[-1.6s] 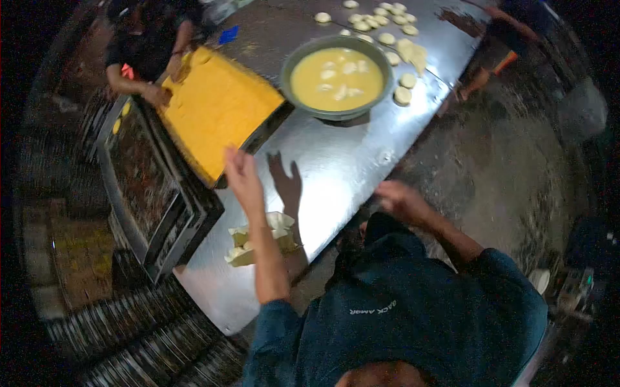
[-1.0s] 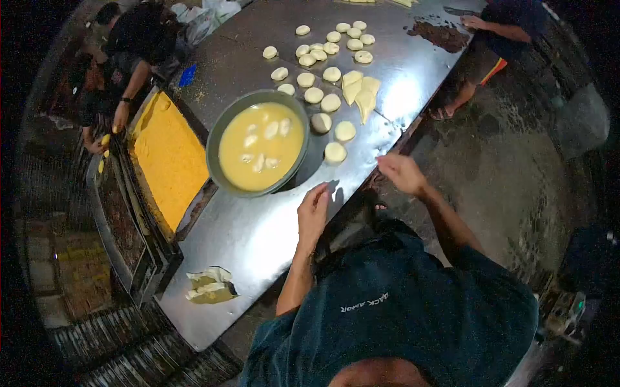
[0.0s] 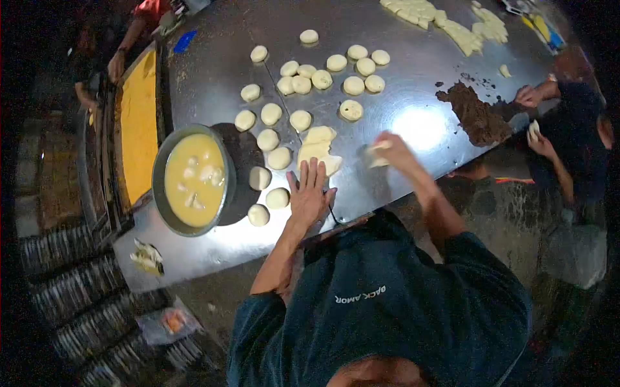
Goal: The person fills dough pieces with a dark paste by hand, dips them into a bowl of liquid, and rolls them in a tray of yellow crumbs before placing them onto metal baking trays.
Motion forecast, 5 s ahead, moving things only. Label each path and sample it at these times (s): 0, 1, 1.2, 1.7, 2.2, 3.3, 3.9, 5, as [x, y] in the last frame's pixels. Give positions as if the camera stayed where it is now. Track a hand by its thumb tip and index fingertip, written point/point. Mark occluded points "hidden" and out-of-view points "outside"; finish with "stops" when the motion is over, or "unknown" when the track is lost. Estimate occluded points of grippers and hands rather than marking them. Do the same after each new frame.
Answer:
dough piece for a filled bun: [379, 153] [372, 128] [360, 156] [360, 156] [356, 140] [333, 160] [312, 176] hidden
lump of dark paste: hidden hidden hidden [437, 82] [366, 138] hidden hidden hidden
left hand: [332, 192]/[321, 165] [352, 138]/[364, 135] [362, 148]/[365, 147] [368, 145]/[361, 139] [351, 133]/[357, 133] [306, 138]/[337, 141] [275, 172]/[305, 165] [344, 207]/[338, 195]
right hand: [374, 153]/[375, 145] [381, 149]/[387, 147] [405, 135]/[398, 125] [438, 82]/[435, 80] [373, 125]/[365, 116] [357, 160]/[347, 150] [320, 186]/[315, 175] [361, 169]/[357, 151]

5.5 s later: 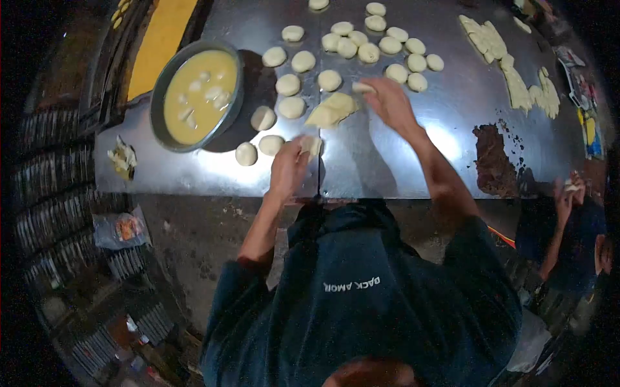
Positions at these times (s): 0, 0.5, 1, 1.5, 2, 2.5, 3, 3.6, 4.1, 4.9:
dough piece for a filled bun: [310, 146] [302, 149] [362, 122] [380, 139] [360, 128] [323, 131] [332, 141] [341, 121] [362, 177] [358, 184]
dough piece for a filled bun: [332, 109] [332, 109] [332, 109] [332, 109] [332, 109] [332, 109] [332, 109] [332, 109] [332, 109] [347, 107]
lump of dark paste: hidden hidden hidden hidden [491, 148] [325, 147] hidden hidden hidden hidden
left hand: [308, 154]/[306, 141] [292, 169]/[280, 145] [363, 129]/[361, 143] [404, 143]/[403, 140] [376, 127]/[375, 124] [317, 141]/[322, 133] [318, 160]/[323, 135] [322, 96]/[357, 105] [314, 177]/[318, 169] [342, 104]/[350, 93]
right hand: [370, 95]/[369, 81] [293, 161]/[291, 149] [396, 113]/[379, 139] [489, 176]/[496, 169] [492, 154]/[489, 144] [324, 133]/[320, 128] [349, 167]/[344, 150] [366, 125]/[366, 114] [358, 190]/[357, 181] [354, 148]/[364, 123]

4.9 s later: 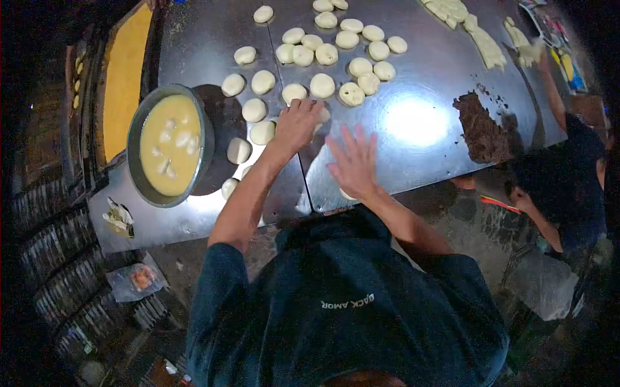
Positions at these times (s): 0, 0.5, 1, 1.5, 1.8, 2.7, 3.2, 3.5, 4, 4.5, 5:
dough piece for a filled bun: [348, 193] [338, 140] [316, 108] stops
dough piece for a filled bun: [318, 117] [253, 157] [306, 179] [331, 161] [285, 159] [345, 140] [308, 145] [258, 165] [220, 194] [275, 143] [361, 183]
dough piece for a filled bun: hidden hidden [249, 175] [269, 155] stops
lump of dark paste: hidden hidden hidden hidden hidden [481, 134] [313, 147] [250, 175] hidden hidden hidden
left hand: [312, 117]/[317, 104] [245, 162]/[239, 155] [274, 176]/[273, 166] [325, 186]/[334, 165] [266, 161]/[269, 152] [359, 140]/[356, 129] [302, 143]/[310, 141] [248, 178]/[247, 163] [180, 211]/[202, 201] [235, 139]/[271, 137] [307, 151]/[306, 140]
right hand: [333, 162]/[337, 134] [351, 147]/[350, 138] [342, 200]/[346, 195] [332, 176]/[329, 147] [280, 167]/[285, 161] [481, 138]/[482, 137] [322, 148]/[318, 133] [256, 168]/[254, 162] [198, 206]/[186, 192] [273, 152]/[263, 134] [362, 196]/[356, 190]

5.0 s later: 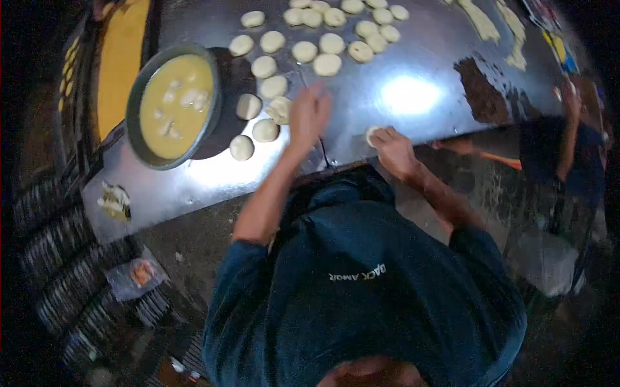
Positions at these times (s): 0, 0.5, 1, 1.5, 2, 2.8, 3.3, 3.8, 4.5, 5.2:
dough piece for a filled bun: [374, 136] [371, 145] [316, 89] [313, 87] stops
dough piece for a filled bun: [280, 110] [280, 107] [289, 126] [326, 85] [344, 110] [356, 83] [296, 102] [278, 111] [232, 119] [221, 122]
left hand: [326, 96]/[323, 88] [281, 110]/[273, 107] [296, 118]/[281, 106] [316, 75]/[319, 86] [352, 113]/[351, 108] [346, 72]/[355, 73] [293, 111]/[292, 90] [253, 93]/[278, 94] [205, 103]/[234, 103] [182, 116]/[219, 107]
right hand: [378, 146]/[372, 140] [349, 112]/[355, 90] [341, 93]/[335, 79] [337, 54]/[331, 73] [470, 111]/[484, 106] [373, 82]/[370, 70] [301, 132]/[291, 115] [288, 110]/[277, 94] [231, 141]/[220, 130] [222, 133]/[216, 119]

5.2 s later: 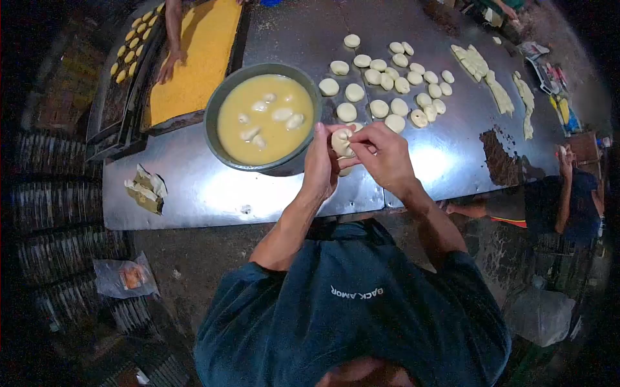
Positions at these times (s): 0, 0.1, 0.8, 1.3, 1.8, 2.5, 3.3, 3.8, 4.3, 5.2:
dough piece for a filled bun: [381, 138] [381, 138] [381, 138] [381, 138] [381, 138] [363, 139] hidden hidden hidden hidden
dough piece for a filled bun: [342, 141] [341, 143] [398, 186] [398, 189] [408, 172] [354, 129] hidden hidden hidden hidden
round pale dough bun: [341, 165] [341, 165] [341, 165] [341, 165] [342, 166] [338, 144] hidden hidden hidden hidden
round pale dough bun: [328, 87] [328, 87] [328, 87] [328, 87] [328, 87] [328, 87] [328, 87] [328, 87] [346, 96] hidden
round pale dough bun: [379, 108] [379, 108] [379, 108] [379, 108] [379, 108] [379, 108] [379, 108] [379, 108] [361, 103] hidden
left hand: [317, 123]/[350, 128] [319, 123]/[350, 130] [340, 181]/[344, 180] [315, 172]/[308, 162] [337, 167]/[330, 161] [339, 152]/[333, 146] [365, 123]/[362, 111] [354, 103]/[347, 100] [348, 101]/[342, 99] [331, 66]/[328, 58]
right hand: [356, 148]/[355, 136] [350, 148]/[350, 135] [403, 192]/[399, 185] [391, 158]/[401, 143] [414, 172]/[421, 167] [351, 132]/[357, 129] [402, 120]/[409, 132] [399, 103]/[401, 95] [358, 92]/[359, 87] [415, 113]/[418, 107]

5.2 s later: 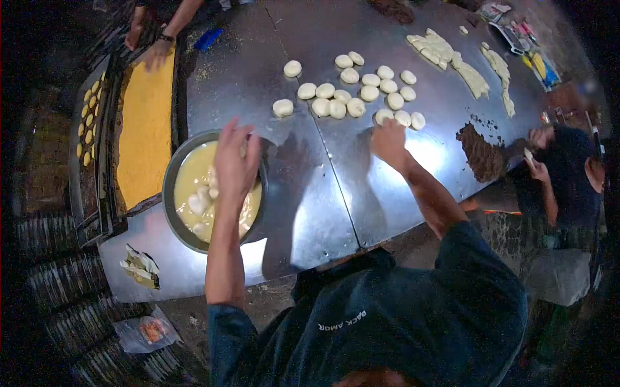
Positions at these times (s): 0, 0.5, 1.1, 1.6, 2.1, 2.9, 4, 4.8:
bunch of pale dough buns: [331, 101] [330, 101] [329, 111] [217, 169] [214, 182] hidden hidden hidden
left hand: [254, 137]/[250, 126] [290, 107]/[282, 108] [324, 101]/[319, 95] [193, 179]/[192, 164] [217, 208]/[198, 175] [206, 215]/[204, 187] [194, 163]/[212, 167] [180, 187]/[191, 182]
right hand: [375, 139]/[377, 130] [351, 102]/[354, 81] [334, 110]/[334, 95] [219, 179]/[209, 152] [225, 205]/[207, 160] [228, 197]/[207, 175] [198, 174]/[210, 174] [200, 185]/[204, 179]

